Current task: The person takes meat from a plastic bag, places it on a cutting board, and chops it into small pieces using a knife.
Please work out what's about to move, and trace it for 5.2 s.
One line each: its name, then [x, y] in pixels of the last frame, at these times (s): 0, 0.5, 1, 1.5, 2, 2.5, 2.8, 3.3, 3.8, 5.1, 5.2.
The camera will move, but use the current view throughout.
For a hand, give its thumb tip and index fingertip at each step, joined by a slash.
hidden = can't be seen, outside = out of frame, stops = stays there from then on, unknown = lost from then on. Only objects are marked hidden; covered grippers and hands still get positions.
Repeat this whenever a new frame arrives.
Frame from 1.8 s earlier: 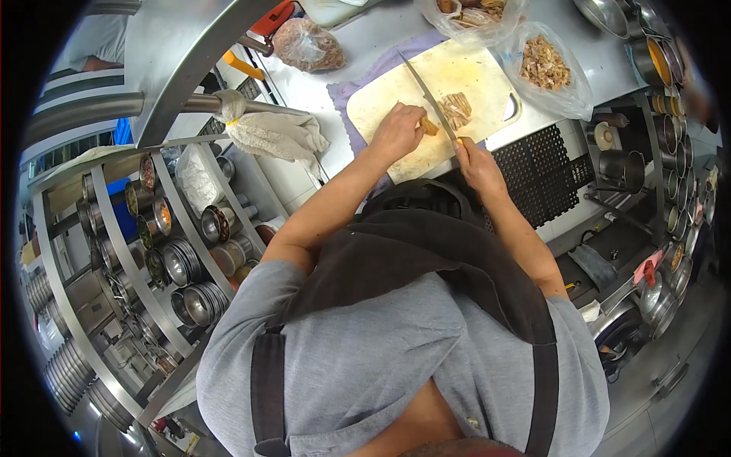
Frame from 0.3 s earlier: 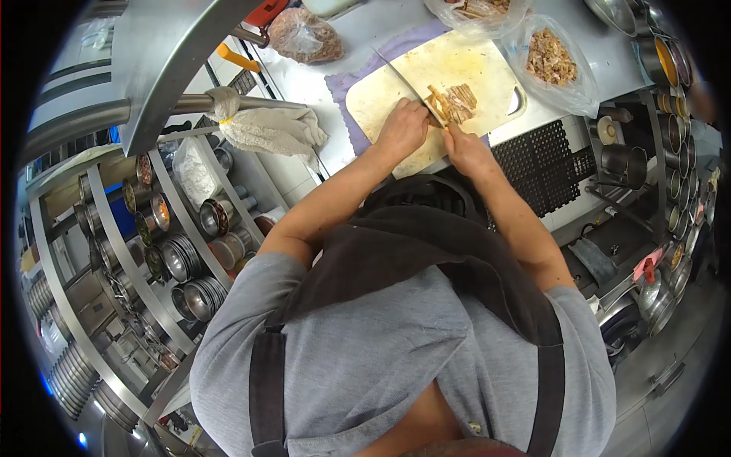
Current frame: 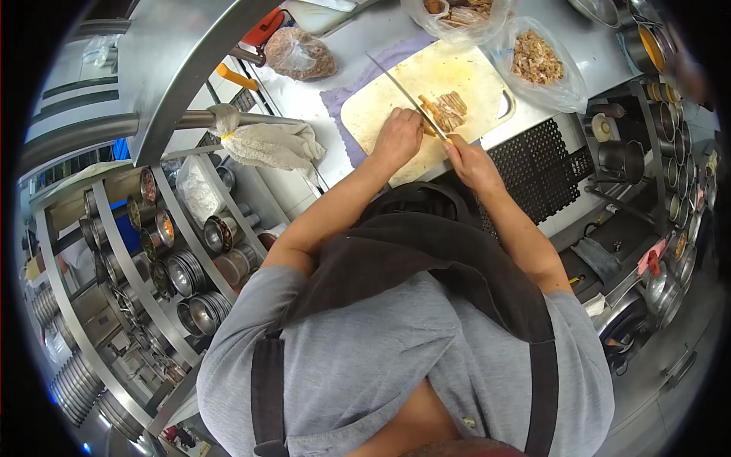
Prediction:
kitchen knife with yellow handle: [420, 111] [447, 109] [452, 105] [459, 106] [457, 106] [457, 106] [460, 112] [459, 111] [459, 112] [437, 115] [436, 115]
left hand: [421, 125]/[420, 120] [429, 123]/[430, 111] [422, 121]/[431, 98] [429, 124]/[453, 105] [431, 125]/[431, 108] [450, 123]/[429, 104] [436, 118]/[430, 105] [433, 147]/[430, 93] [434, 131]/[428, 96] [429, 117]/[428, 109] [429, 117]/[428, 109]
right hand: [446, 142]/[452, 141] [466, 137]/[473, 133] [471, 135]/[472, 134] [475, 139]/[475, 143] [473, 138]/[474, 144] [472, 138]/[473, 142] [471, 140]/[473, 144] [472, 141]/[475, 144] [472, 140]/[475, 143] [462, 145]/[466, 147] [460, 145]/[464, 146]

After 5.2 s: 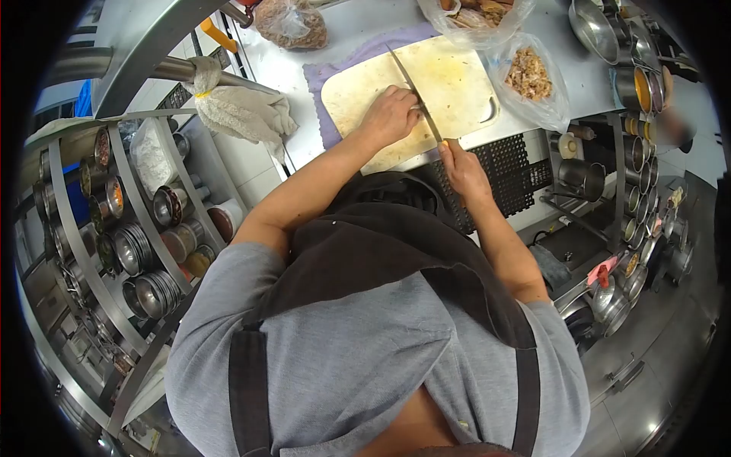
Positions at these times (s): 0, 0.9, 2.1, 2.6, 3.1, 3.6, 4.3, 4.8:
kitchen knife with yellow handle: [424, 109] [414, 99] [412, 104] [408, 92] [397, 95] [392, 100] [387, 98] [393, 110]
left hand: [415, 109]/[416, 101] [409, 107]/[409, 102] [402, 114]/[402, 104] [398, 116]/[398, 104] [397, 118]/[396, 106] [394, 117]/[394, 107] [390, 117]/[389, 107] [385, 121]/[381, 109]
right hand: [443, 142]/[445, 144] [433, 129]/[436, 134] [435, 137]/[438, 141] [427, 125]/[429, 127] [416, 125]/[420, 126] [414, 131]/[420, 135] [408, 130]/[414, 132] [415, 139]/[420, 140]

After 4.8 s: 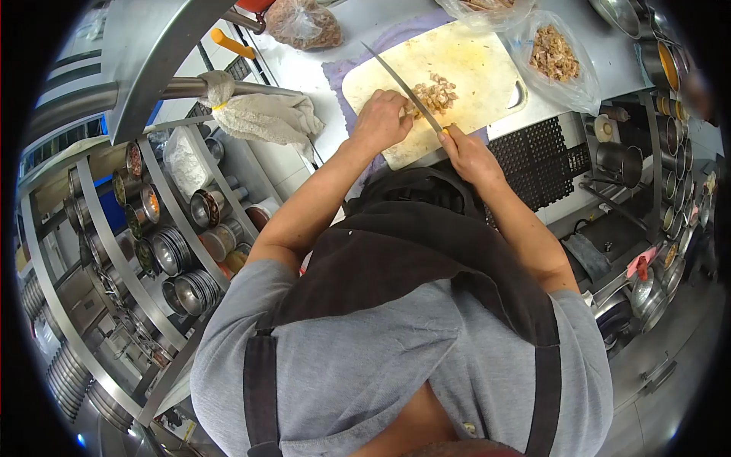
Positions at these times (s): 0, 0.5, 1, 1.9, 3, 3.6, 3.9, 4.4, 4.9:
kitchen knife with yellow handle: [416, 102] [414, 94] [407, 94] [401, 98] [452, 92] [477, 108] [491, 122] [493, 131] [489, 126]
portion of light brown meat: [431, 98] [430, 97] [430, 96] [428, 97] [435, 124] [443, 98] [433, 99] [442, 95] [442, 89]
left hand: [409, 114]/[404, 102] [407, 116]/[404, 103] [406, 114]/[404, 102] [400, 122]/[396, 110] [390, 58]/[430, 73] [448, 128]/[453, 112] [465, 137]/[476, 124] [446, 116]/[451, 114] [435, 80]/[435, 75]
right hand: [441, 130]/[446, 130] [436, 126]/[442, 127] [428, 121]/[435, 124] [425, 129]/[432, 129] [460, 127]/[456, 129] [482, 142]/[488, 147] [493, 156]/[503, 160] [495, 166]/[505, 165] [494, 168]/[505, 161]

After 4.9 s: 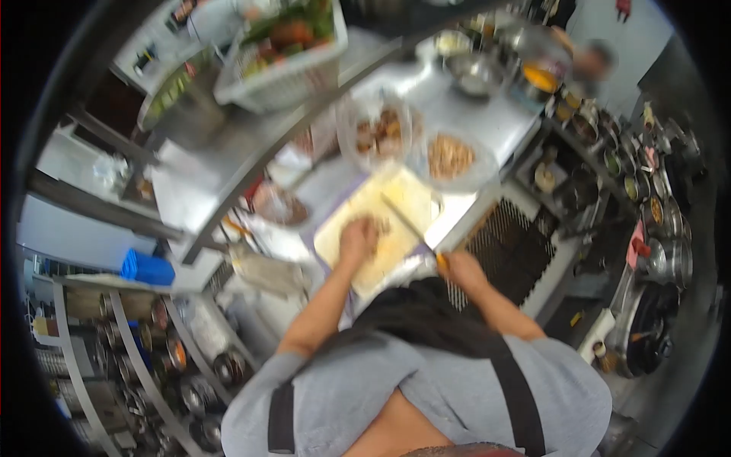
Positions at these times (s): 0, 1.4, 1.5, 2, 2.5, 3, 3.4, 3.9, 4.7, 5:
kitchen knife with yellow handle: [419, 236] [422, 248] [422, 249] [416, 259] [380, 280] [447, 211] [500, 195] [493, 199] [439, 229] [440, 230]
portion of light brown meat: [375, 226] [371, 237] [373, 239] [373, 244] [361, 240] [435, 155] [453, 147] hidden hidden hidden
left hand: [370, 222]/[370, 219] [375, 234]/[368, 222] [379, 237]/[372, 223] [382, 241]/[376, 229] [362, 234]/[359, 227] [436, 149]/[433, 143] [455, 148]/[452, 142] [397, 148]/[393, 145] [374, 248]/[376, 245] [430, 171]/[434, 164]
right hand: [436, 264]/[444, 255] [439, 273]/[442, 259] [440, 272]/[443, 259] [423, 283]/[431, 266] [383, 299]/[390, 280] [447, 235]/[453, 217] [512, 218]/[511, 204] [503, 223]/[504, 207] [464, 253]/[459, 233] [464, 256]/[459, 237]

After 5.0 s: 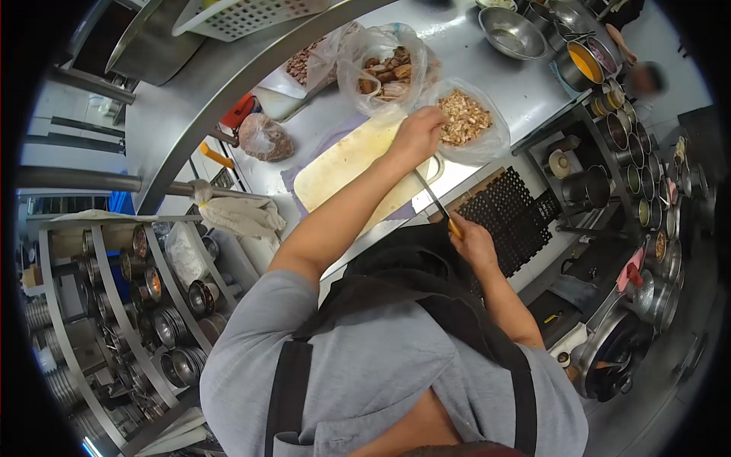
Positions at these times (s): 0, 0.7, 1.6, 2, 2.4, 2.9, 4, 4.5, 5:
kitchen knife with yellow handle: [433, 197] [441, 188] [444, 192] [441, 188] [442, 190] [437, 183] [417, 191] stops
large chunk of brown meat: hidden hidden hidden hidden hidden hidden [363, 162] [360, 149] [347, 173]
tapered piece of brown meat: hidden hidden hidden hidden hidden hidden [378, 156] [373, 142] [363, 159]
left hand: [435, 129]/[441, 122] [355, 105]/[353, 104] [423, 43]/[418, 38] [419, 57]/[416, 57] [406, 45]/[398, 47] [391, 53]/[390, 47] [358, 167]/[357, 158] [358, 146]/[352, 149] [347, 163]/[346, 157]
right hand: [453, 231]/[452, 209] [469, 217]/[464, 196] [470, 219]/[467, 199] [471, 215]/[467, 194] [470, 216]/[467, 195] [469, 213]/[465, 192] [432, 225]/[435, 204] stops

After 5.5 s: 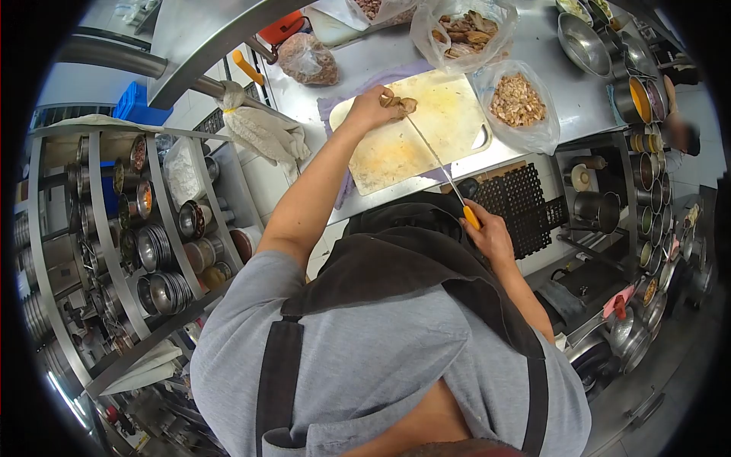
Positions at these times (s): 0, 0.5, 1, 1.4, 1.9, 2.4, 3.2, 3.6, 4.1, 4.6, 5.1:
kitchen knife with yellow handle: [447, 176] [444, 167] [419, 119] [453, 130] [442, 158] [443, 158] [444, 158] [443, 158] [443, 158] [443, 158] [428, 148]
large chunk of brown meat: [391, 104] [395, 103] [407, 115] [393, 122] [381, 121] [377, 130] [379, 125] [391, 124] [411, 143] [406, 143] [395, 129]
tapered piece of brown meat: [408, 105] [410, 101] [410, 87] [429, 93] stops
left hand: [403, 110]/[390, 97] [406, 108]/[388, 96] [414, 121]/[398, 110] [389, 122]/[383, 110] [372, 111]/[370, 101] [356, 128]/[357, 120] [361, 129]/[361, 120] [376, 132]/[378, 119] [396, 142]/[404, 137] [395, 140]/[401, 134] [388, 135]/[386, 127]
right hand: [463, 216]/[467, 196] [458, 205]/[462, 188] [434, 150]/[439, 139] [461, 161]/[466, 154] [458, 197]/[462, 186] [456, 192]/[461, 183] [457, 192]/[461, 183] [457, 192]/[461, 184] [457, 193]/[461, 183] [457, 193]/[462, 183] [449, 187]/[452, 177]

